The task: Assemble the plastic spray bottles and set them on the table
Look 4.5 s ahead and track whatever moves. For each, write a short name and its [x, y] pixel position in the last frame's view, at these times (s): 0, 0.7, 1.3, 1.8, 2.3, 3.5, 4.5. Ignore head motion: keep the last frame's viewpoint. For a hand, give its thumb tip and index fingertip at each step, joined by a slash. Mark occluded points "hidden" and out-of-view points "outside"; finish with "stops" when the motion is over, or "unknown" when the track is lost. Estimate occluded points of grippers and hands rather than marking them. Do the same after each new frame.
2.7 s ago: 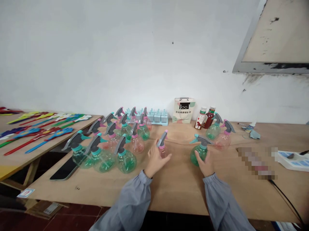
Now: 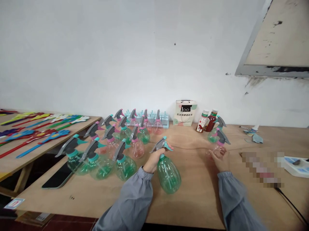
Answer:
green spray bottle: [168, 171] [169, 169] [169, 164] [159, 157] [156, 156] [159, 136] [159, 136]
pink spray bottle: [219, 147] [205, 152] [205, 152] [205, 152] [205, 153] [191, 158] [167, 167]
left hand: [166, 151]/[170, 146] [165, 149]/[169, 146] [163, 147]/[165, 147] [162, 143]/[161, 140] [159, 155]/[153, 147] [196, 159]/[184, 140] [166, 153]/[170, 145]
right hand: [208, 151]/[219, 147] [198, 156]/[207, 148] [198, 157]/[207, 148] [198, 157]/[206, 149] [198, 157]/[207, 148] [183, 166]/[194, 155] [212, 139]/[220, 136]

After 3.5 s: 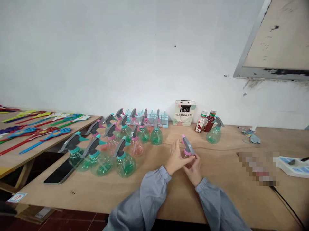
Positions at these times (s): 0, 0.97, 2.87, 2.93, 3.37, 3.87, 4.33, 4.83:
pink spray bottle: [188, 156] [164, 164] [162, 162] [158, 155] [154, 151] [153, 151] [153, 149] [156, 150]
green spray bottle: [214, 133] [212, 138] [200, 158] [200, 158] [200, 158] [199, 158] [199, 156] [198, 155]
left hand: [193, 157]/[182, 139] [164, 150]/[168, 143] [159, 145]/[161, 143] [159, 143]/[161, 140] [159, 138]/[159, 135] [160, 144]/[156, 143] [160, 149]/[153, 144] [163, 153]/[155, 144]
right hand: [180, 164]/[191, 154] [209, 138]/[218, 136] [199, 158]/[205, 153] [199, 158]/[205, 153] [199, 158]/[204, 154] [200, 154]/[207, 146] [195, 146]/[194, 138] [201, 140]/[196, 134]

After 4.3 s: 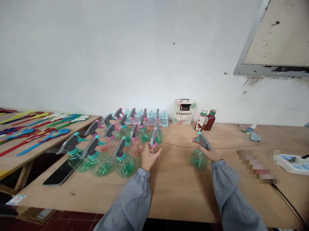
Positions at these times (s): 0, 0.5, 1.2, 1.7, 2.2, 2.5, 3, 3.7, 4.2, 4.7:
green spray bottle: [199, 155] [198, 153] [195, 158] [194, 158] [192, 160] [192, 158] [197, 157] [183, 166] [184, 167] [181, 166]
right hand: [196, 144]/[194, 137] [201, 139]/[196, 133] [200, 142]/[198, 138] [199, 143]/[197, 137] [195, 145]/[192, 137] [196, 143]/[196, 139] [199, 138]/[198, 134] [179, 145]/[177, 141] [183, 145]/[180, 143] [182, 145]/[179, 142]

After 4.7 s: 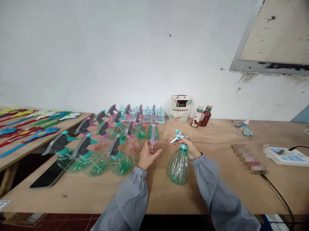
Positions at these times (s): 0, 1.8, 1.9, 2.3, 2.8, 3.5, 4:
pink spray bottle: [153, 147] [153, 146] [153, 147] [153, 147] [155, 147] [171, 155] [175, 156]
green spray bottle: [179, 163] [212, 148] [212, 145] [212, 132] [212, 127] stops
left hand: [160, 150]/[152, 140] [160, 150]/[152, 141] [160, 150]/[152, 141] [160, 150]/[153, 141] [161, 152]/[154, 141] [160, 147]/[155, 137] [160, 134]/[149, 128]
right hand: [179, 142]/[176, 139] [211, 137]/[214, 134] unknown

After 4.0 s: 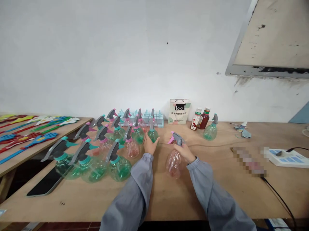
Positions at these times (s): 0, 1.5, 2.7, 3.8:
green spray bottle: [152, 134] [155, 147] stops
pink spray bottle: [174, 159] [173, 151] [175, 157] [224, 143]
left hand: [159, 138]/[149, 131] [161, 152]/[151, 143] stops
right hand: [171, 145]/[169, 138] [176, 139]/[177, 138] [175, 142]/[175, 140] [225, 130]/[227, 130]

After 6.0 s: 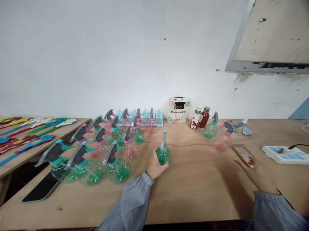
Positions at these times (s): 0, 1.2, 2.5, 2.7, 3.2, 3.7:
pink spray bottle: [151, 124] [155, 125] [154, 150] stops
green spray bottle: [163, 153] [181, 161] [174, 159] [172, 158] [171, 156] [172, 156]
left hand: [167, 161]/[159, 148] [158, 125]/[155, 124] [160, 155]/[152, 144] stops
right hand: [233, 157]/[241, 157] [175, 151]/[171, 145] [172, 140]/[169, 138] [170, 140]/[167, 136] [170, 138]/[168, 134] [171, 137]/[168, 135]

